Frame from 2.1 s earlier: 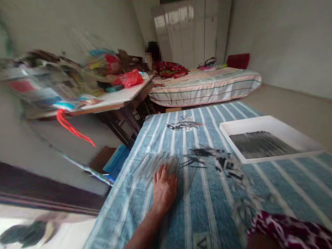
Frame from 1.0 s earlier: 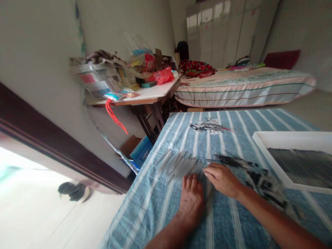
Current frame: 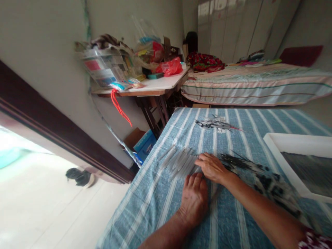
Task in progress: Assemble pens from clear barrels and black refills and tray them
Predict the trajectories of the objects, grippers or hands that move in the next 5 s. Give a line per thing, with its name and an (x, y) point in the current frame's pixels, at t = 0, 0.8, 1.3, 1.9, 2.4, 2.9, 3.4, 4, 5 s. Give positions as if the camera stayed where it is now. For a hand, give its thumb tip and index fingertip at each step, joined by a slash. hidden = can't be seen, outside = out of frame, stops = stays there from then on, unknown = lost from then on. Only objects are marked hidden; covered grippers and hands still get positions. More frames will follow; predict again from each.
left hand: (204, 187)/(207, 185) (198, 182)/(200, 178) (201, 184)/(205, 179) (204, 187)/(205, 181) (204, 189)/(206, 182) (203, 187)/(205, 182) (203, 187)/(206, 184) (200, 185)/(205, 181) (189, 174)/(192, 171)
right hand: (201, 165)/(198, 168) (207, 169)/(200, 169) (207, 170)/(201, 170) (211, 171)/(203, 172) (212, 172)/(203, 171) (205, 164)/(199, 164) (199, 160)/(198, 162) (199, 162)/(199, 166) (192, 162)/(195, 164)

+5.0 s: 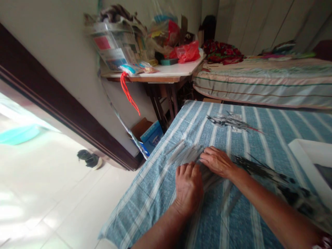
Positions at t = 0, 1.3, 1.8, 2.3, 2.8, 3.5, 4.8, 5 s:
bunch of clear pen barrels: (191, 158) (189, 158) (186, 158) (185, 158) (184, 158) (183, 159) stops
left hand: (199, 174)/(202, 170) (195, 173)/(197, 174) (199, 177)/(200, 176) (200, 178)/(201, 179) stops
right hand: (202, 160)/(205, 162) (204, 160)/(203, 162) (199, 158)/(197, 161) (203, 160)/(199, 163) (198, 157)/(193, 160) (194, 154)/(189, 156) (193, 156)/(191, 159) (193, 155)/(188, 157)

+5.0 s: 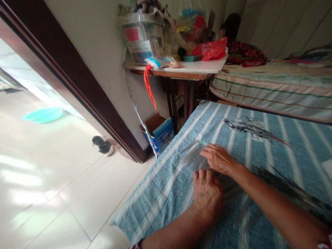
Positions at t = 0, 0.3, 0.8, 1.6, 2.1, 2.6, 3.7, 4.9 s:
bunch of clear pen barrels: (196, 158) (195, 159) (195, 160) (212, 164) (208, 160) (205, 154) (202, 152) (202, 156)
left hand: (218, 184)/(217, 183) (218, 184)/(216, 184) (222, 185)/(216, 184) (242, 201)/(236, 181) (234, 189)/(236, 183) (220, 173)/(224, 168) (222, 165)/(222, 166) (267, 177)/(261, 186)
right hand: (209, 156)/(203, 158) (205, 153)/(200, 155) (205, 150)/(200, 152) (295, 235)/(276, 229) (293, 246)/outside (292, 245)/outside (297, 242)/(283, 244) (291, 237)/(280, 241)

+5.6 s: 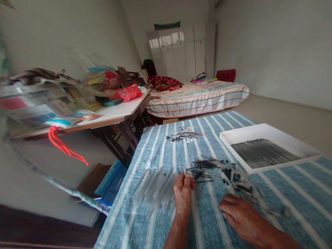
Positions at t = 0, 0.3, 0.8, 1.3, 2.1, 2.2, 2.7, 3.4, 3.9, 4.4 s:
clear pen barrel: (186, 178) (185, 178) (188, 178) (190, 185) (190, 180) (191, 181) (191, 182) (190, 180) (192, 183) (197, 188)
left hand: (190, 174)/(192, 180) (188, 173)/(191, 179) (193, 174)/(194, 179) (189, 173)/(193, 175) (190, 171)/(194, 176) (191, 171)/(194, 176) (190, 171)/(193, 176) (189, 172)/(191, 171) (192, 173)/(190, 166) (198, 178)/(199, 172)
right hand: (225, 211)/(225, 221) (225, 211)/(226, 222) (224, 211)/(224, 220) (224, 212)/(223, 221) (222, 215)/(224, 222) (223, 215)/(223, 222) (223, 214)/(225, 223) (227, 206)/(227, 214) (230, 183)/(228, 182) (230, 183)/(230, 187)

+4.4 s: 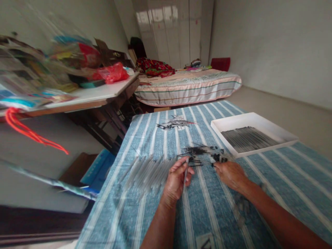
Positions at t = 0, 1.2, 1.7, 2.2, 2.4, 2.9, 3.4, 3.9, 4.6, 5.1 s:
clear pen barrel: (186, 173) (181, 172) (183, 175) (191, 178) (192, 182) (191, 187) (190, 189) (188, 177) (192, 188) (193, 188)
black pen refill: hidden hidden hidden (203, 161) (203, 165) (202, 174) (197, 181) (190, 165) hidden hidden
left hand: (187, 163)/(188, 158) (182, 161)/(183, 157) (187, 162)/(190, 159) (195, 169)/(199, 166) (198, 173)/(201, 170) (199, 177)/(202, 176) (200, 176)/(204, 173) (188, 169)/(193, 162) (196, 174)/(203, 170) (199, 177)/(205, 174)
right hand: (217, 167)/(216, 170) (199, 167)/(199, 170) (213, 158)/(212, 160) (213, 159)/(212, 162) (210, 161)/(211, 163) (209, 165)/(213, 168) (206, 170)/(208, 173) (203, 174)/(204, 179) (208, 169)/(206, 171) (204, 169)/(203, 173)

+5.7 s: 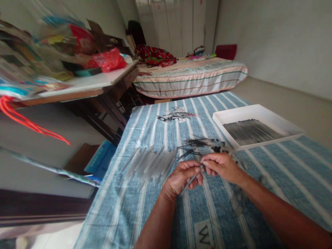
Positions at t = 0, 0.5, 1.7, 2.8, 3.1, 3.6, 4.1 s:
clear pen barrel: (191, 180) (193, 181) (193, 181) (197, 179) (202, 181) (200, 176) (200, 166)
left hand: (200, 168)/(205, 172) (203, 171)/(205, 175) (205, 171)/(206, 174) (208, 166)/(210, 171) (210, 172)/(209, 178) (204, 164)/(201, 165) (204, 161)/(201, 158)
right hand: (203, 163)/(201, 167) (204, 167)/(210, 175) (203, 163)/(212, 172) (201, 158)/(211, 168) (201, 158)/(214, 168) (236, 182)/(235, 185) (236, 182)/(237, 186)

